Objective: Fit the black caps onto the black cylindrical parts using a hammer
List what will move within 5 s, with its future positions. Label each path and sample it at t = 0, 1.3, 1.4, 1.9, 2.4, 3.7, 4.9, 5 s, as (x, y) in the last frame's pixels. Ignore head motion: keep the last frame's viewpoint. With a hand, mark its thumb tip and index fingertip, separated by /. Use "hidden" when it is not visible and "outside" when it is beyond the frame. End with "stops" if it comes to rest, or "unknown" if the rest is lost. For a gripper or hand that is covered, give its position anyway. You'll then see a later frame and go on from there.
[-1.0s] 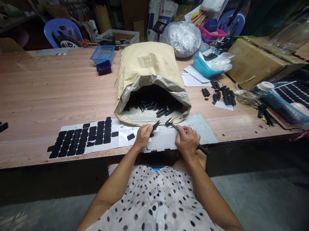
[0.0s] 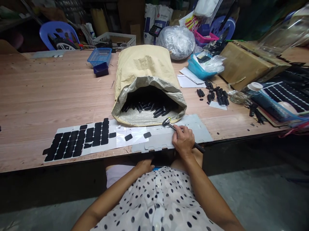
small hammer with black handle: (177, 130) (176, 130) (176, 130) (172, 138) (167, 139) (177, 129) stops
right hand: (176, 132)/(173, 125) (175, 130)/(173, 125) (175, 129)/(173, 125) (171, 138)/(165, 131) (167, 139)/(160, 132) (176, 128)/(173, 123) stops

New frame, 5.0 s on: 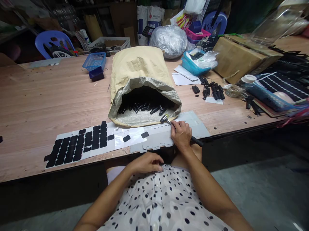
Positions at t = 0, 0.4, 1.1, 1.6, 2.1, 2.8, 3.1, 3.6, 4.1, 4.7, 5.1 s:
small hammer with black handle: (174, 126) (173, 127) (175, 126) (173, 134) (171, 136) (167, 140) (170, 135) (174, 131) (173, 127) stops
left hand: (161, 167)/(162, 162) (155, 111)/(156, 111) (153, 132)/(153, 129) (154, 132)/(154, 130) (155, 133)/(155, 132) (155, 133)/(155, 133) (156, 133)/(156, 132) (155, 132)/(155, 131) (150, 128)/(153, 132) (155, 166)/(157, 160) (158, 125)/(159, 126)
right hand: (173, 126)/(170, 122) (172, 126)/(169, 122) (173, 125)/(171, 122) (171, 131)/(166, 126) (169, 135)/(164, 128) (165, 138)/(159, 132) (167, 135)/(161, 129) (172, 130)/(167, 125) (171, 127)/(169, 123) stops

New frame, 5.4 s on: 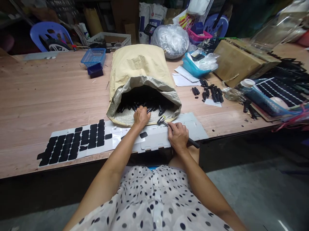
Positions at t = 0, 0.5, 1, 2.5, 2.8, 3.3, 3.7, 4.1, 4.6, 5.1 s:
black cylindrical part: (148, 111) (151, 129) (152, 129) (153, 129) (153, 126) (152, 127) (152, 127) (152, 127) (152, 127) (160, 164)
left hand: (149, 113)/(148, 113) (151, 131)/(151, 129) (153, 130)/(153, 129) (154, 130)/(154, 129) (150, 125)/(150, 131) (149, 125)/(149, 133) (149, 125)/(149, 133) (149, 125)/(148, 133) (149, 125)/(148, 133) (160, 165)/(160, 165)

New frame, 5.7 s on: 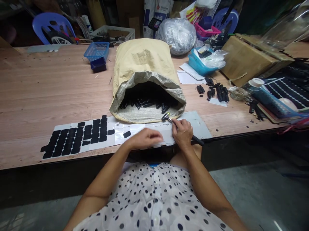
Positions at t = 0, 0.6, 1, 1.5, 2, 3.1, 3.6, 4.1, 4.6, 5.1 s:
small hammer with black handle: (176, 125) (175, 125) (175, 125) (176, 124) (176, 124) (169, 131) (178, 124) stops
black cylindrical part: hidden (151, 109) (155, 125) (156, 124) (156, 124) (156, 125) (157, 126) (157, 124) (157, 125) (172, 158)
left hand: (161, 139)/(162, 141) (149, 112)/(148, 112) (153, 127)/(154, 125) (154, 126)/(155, 125) (154, 126)/(155, 124) (156, 127)/(157, 125) (154, 128)/(156, 125) (154, 125)/(156, 125) (153, 124)/(155, 125) (165, 154)/(168, 156)
right hand: (174, 124)/(171, 120) (173, 124)/(170, 119) (174, 124)/(171, 119) (174, 123)/(171, 119) (174, 123)/(172, 118) (167, 130)/(162, 125) (176, 122)/(173, 119) stops

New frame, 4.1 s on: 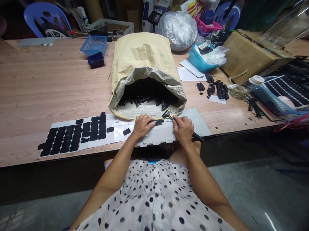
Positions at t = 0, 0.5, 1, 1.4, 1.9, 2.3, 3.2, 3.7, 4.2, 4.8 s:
black cylindrical part: (156, 122) (156, 123) (171, 155) hidden hidden hidden hidden hidden hidden hidden
black cylindrical part: hidden hidden hidden hidden hidden (163, 108) (156, 122) stops
left hand: (153, 122)/(155, 122) (153, 121)/(155, 123) (164, 152)/(167, 153) (151, 155)/(153, 152) (162, 118)/(163, 120) (161, 110)/(160, 111) (155, 124)/(156, 122) (153, 126)/(156, 121) (153, 125)/(155, 121) (155, 124)/(156, 122)

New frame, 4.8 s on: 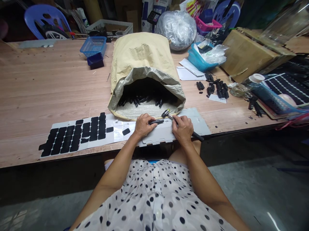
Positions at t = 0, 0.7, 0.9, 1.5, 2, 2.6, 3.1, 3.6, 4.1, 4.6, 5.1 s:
small hammer with black handle: (176, 121) (176, 121) (176, 121) (176, 121) (176, 122) (173, 128) (171, 127) (175, 120) (178, 119) stops
left hand: (155, 124)/(156, 121) (155, 124)/(156, 122) (155, 124)/(156, 122) (155, 124)/(156, 122) (155, 124)/(156, 122) (155, 124)/(156, 122) (156, 124)/(157, 122) (155, 124)/(156, 122) (154, 121)/(156, 122) (153, 118)/(153, 124) (157, 122)/(154, 129)
right hand: (174, 120)/(172, 116) (174, 120)/(172, 116) (174, 120)/(172, 116) (174, 120)/(172, 116) (174, 120)/(172, 117) (171, 125)/(166, 119) (168, 126)/(164, 120) (173, 120)/(169, 115) (176, 117)/(174, 113) stops

